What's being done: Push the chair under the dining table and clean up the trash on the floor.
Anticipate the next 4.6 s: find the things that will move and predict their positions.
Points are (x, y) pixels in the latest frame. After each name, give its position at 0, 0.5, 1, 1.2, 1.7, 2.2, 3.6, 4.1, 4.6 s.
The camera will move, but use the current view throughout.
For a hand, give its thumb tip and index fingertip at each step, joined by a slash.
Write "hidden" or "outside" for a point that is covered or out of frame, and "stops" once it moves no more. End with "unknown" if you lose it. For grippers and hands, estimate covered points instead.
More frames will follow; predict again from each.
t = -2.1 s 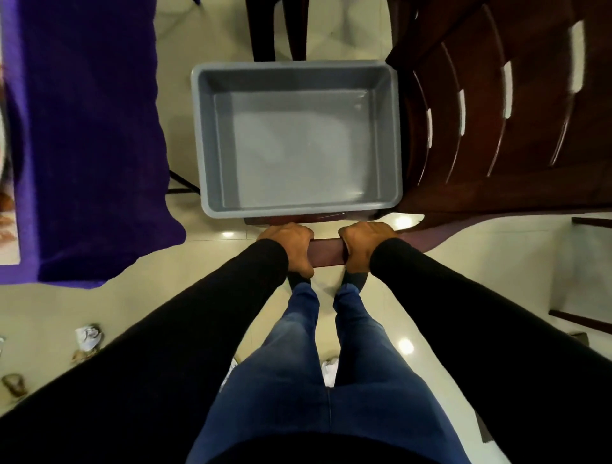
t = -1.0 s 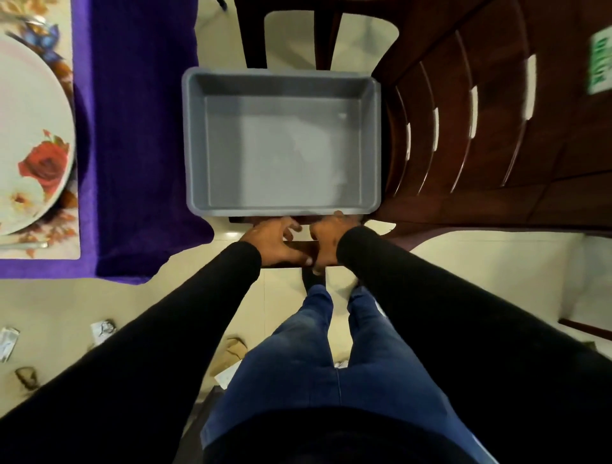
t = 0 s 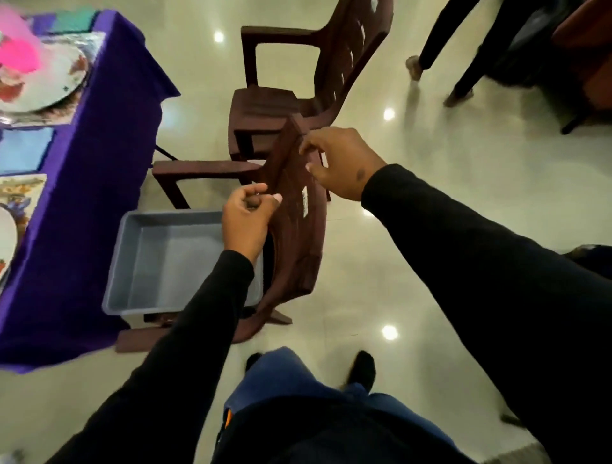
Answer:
maroon plastic armchair: (273, 239) (273, 239) (273, 239) (273, 239) (266, 246) (264, 243) (255, 237) (266, 144) (266, 144)
grey plastic tub: (184, 260) (184, 260) (184, 260) (184, 260) (196, 258) (193, 257) (168, 245) stops
left hand: (276, 196)/(267, 188) (274, 187)/(263, 183) (270, 167)/(255, 178) (336, 206)/(307, 214) (306, 256)/(297, 254) (293, 257)/(284, 248) (302, 203)/(264, 231) (282, 92)/(277, 90) (360, 6)/(354, 3)
right hand: (310, 162)/(303, 152) (285, 140)/(273, 141) (252, 146)/(252, 146) (306, 179)/(302, 174) (313, 176)/(311, 179) (301, 172)/(301, 178) (298, 184)/(275, 186) (287, 94)/(288, 99) (366, 3)/(357, 5)

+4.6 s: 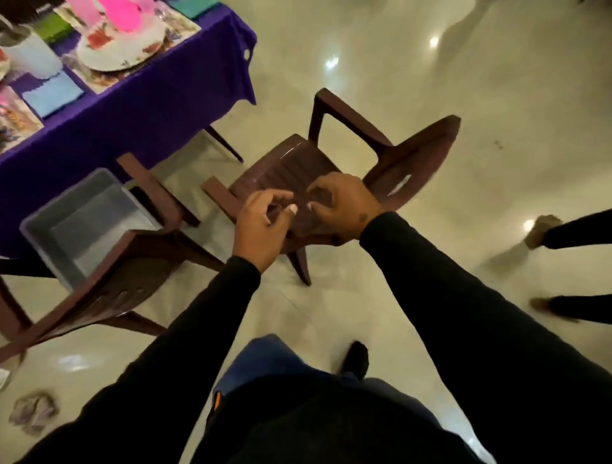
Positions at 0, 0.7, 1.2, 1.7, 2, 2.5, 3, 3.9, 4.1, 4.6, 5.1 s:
maroon plastic armchair: (330, 187) (330, 187) (328, 203) (320, 203) (306, 197) (275, 181) (264, 173) (257, 170) (256, 171) (251, 173) (239, 202)
left hand: (291, 207)/(291, 197) (359, 147)/(356, 143) (417, 195)/(379, 199) (377, 216)/(369, 210) (358, 200)/(348, 199) (292, 173)/(285, 178) (267, 162)/(267, 160) (260, 149)/(262, 147) (261, 148)/(262, 149) (283, 155)/(255, 143) (356, 2)/(333, 14)
right hand: (309, 206)/(310, 195) (423, 140)/(418, 135) (438, 168)/(426, 161) (426, 159)/(423, 162) (408, 148)/(400, 153) (346, 120)/(339, 126) (326, 110)/(320, 117) (315, 101)/(311, 105) (316, 100)/(311, 106) (321, 105)/(305, 99) (343, 14)/(336, 9)

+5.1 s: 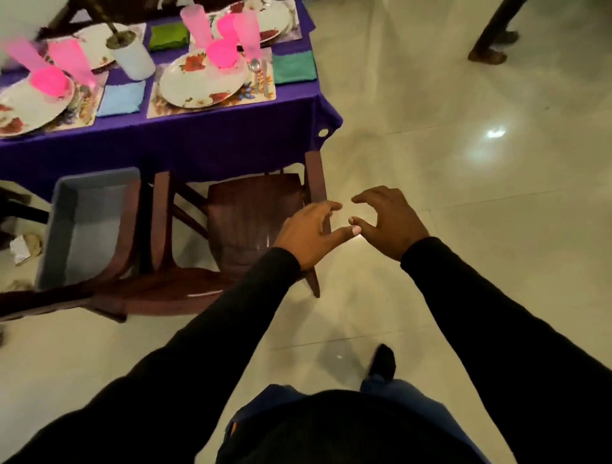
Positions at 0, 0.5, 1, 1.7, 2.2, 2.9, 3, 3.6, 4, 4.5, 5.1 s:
maroon plastic armchair: outside outside outside outside outside outside outside outside outside (236, 17) (227, 8)
left hand: (359, 225)/(342, 207) (399, 157)/(379, 150) (422, 12)/(408, 12) outside outside outside outside outside outside outside/(275, 8) outside
right hand: (351, 217)/(355, 199) (395, 133)/(390, 123) outside outside outside outside outside outside outside outside outside

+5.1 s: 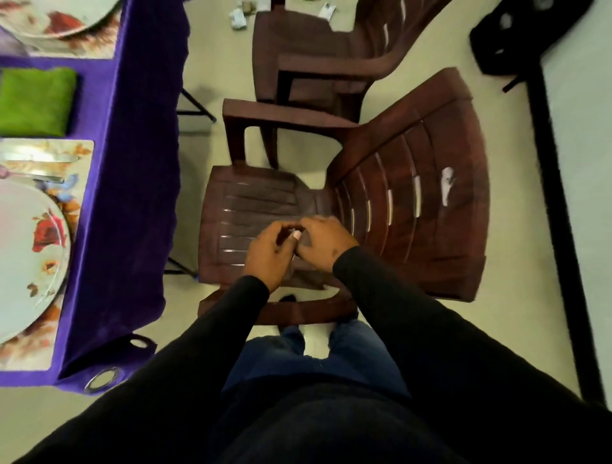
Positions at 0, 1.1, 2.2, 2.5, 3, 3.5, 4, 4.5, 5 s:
maroon plastic armchair: (330, 206) (330, 206) (324, 221) (314, 219) (286, 220) (281, 222) stops
left hand: (295, 234)/(297, 228) (496, 210)/(474, 200) (462, 250)/(439, 244) (442, 246)/(426, 241) (404, 232)/(394, 234) (395, 237)/(384, 240) (399, 237)/(381, 238) (399, 242)/(381, 238) (447, 199)/(386, 215)
right hand: (295, 244)/(297, 234) (449, 157)/(451, 154) (456, 141)/(441, 143) (440, 134)/(429, 140) (404, 124)/(397, 136) (393, 134)/(389, 141) (394, 137)/(391, 141) (396, 139)/(390, 142) (416, 116)/(383, 128)

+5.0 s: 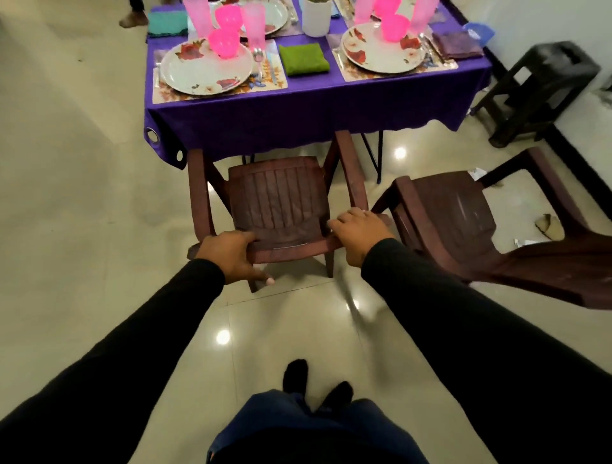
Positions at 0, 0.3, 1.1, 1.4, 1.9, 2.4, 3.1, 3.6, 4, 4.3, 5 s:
maroon plastic armchair: (478, 244) (478, 244) (478, 244) (479, 247) (471, 249) (464, 248) (436, 217) (423, 203) (417, 199) stops
left hand: (277, 280)/(260, 243) (412, 278)/(388, 222) outside outside outside (595, 305)/(591, 297) (533, 242)/(528, 237) (499, 219)/(492, 212) (492, 208)/(487, 205) (492, 207)/(486, 206) (551, 212)/(504, 183)
right hand: (351, 248)/(332, 225) (420, 259)/(405, 220) outside outside outside outside outside/(606, 226) (598, 204)/(573, 200) (591, 196)/(570, 196) (591, 194)/(570, 194) (585, 201)/(569, 192)

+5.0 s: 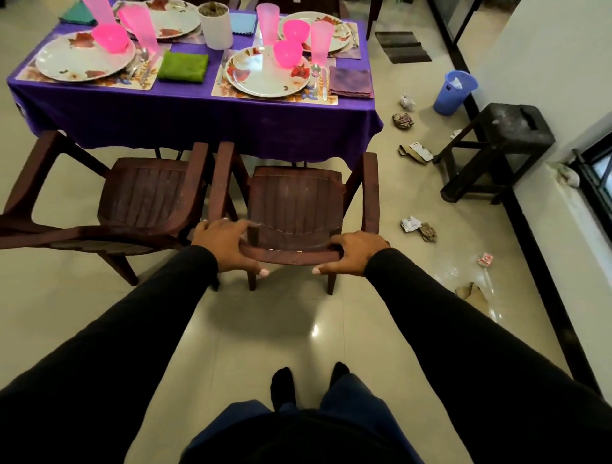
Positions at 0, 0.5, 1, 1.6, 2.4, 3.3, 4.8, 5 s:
maroon plastic armchair: (295, 228) (282, 232) (282, 232) (282, 232) hidden hidden hidden hidden
grey plastic tub: hidden hidden hidden hidden (310, 27) (310, 27) (294, 47) (294, 49)
left hand: (269, 270)/(255, 227) (395, 231)/(376, 203) (484, 198)/(467, 183) (475, 125)/(460, 116) (427, 34)/(414, 33) outside (293, 60)/(291, 70) (294, 65)/(295, 72)
right hand: (314, 268)/(331, 255) (393, 218)/(396, 206) (493, 191)/(489, 187) (495, 111)/(491, 109) (434, 31)/(432, 34) outside (302, 30)/(289, 27) (302, 31)/(288, 28)

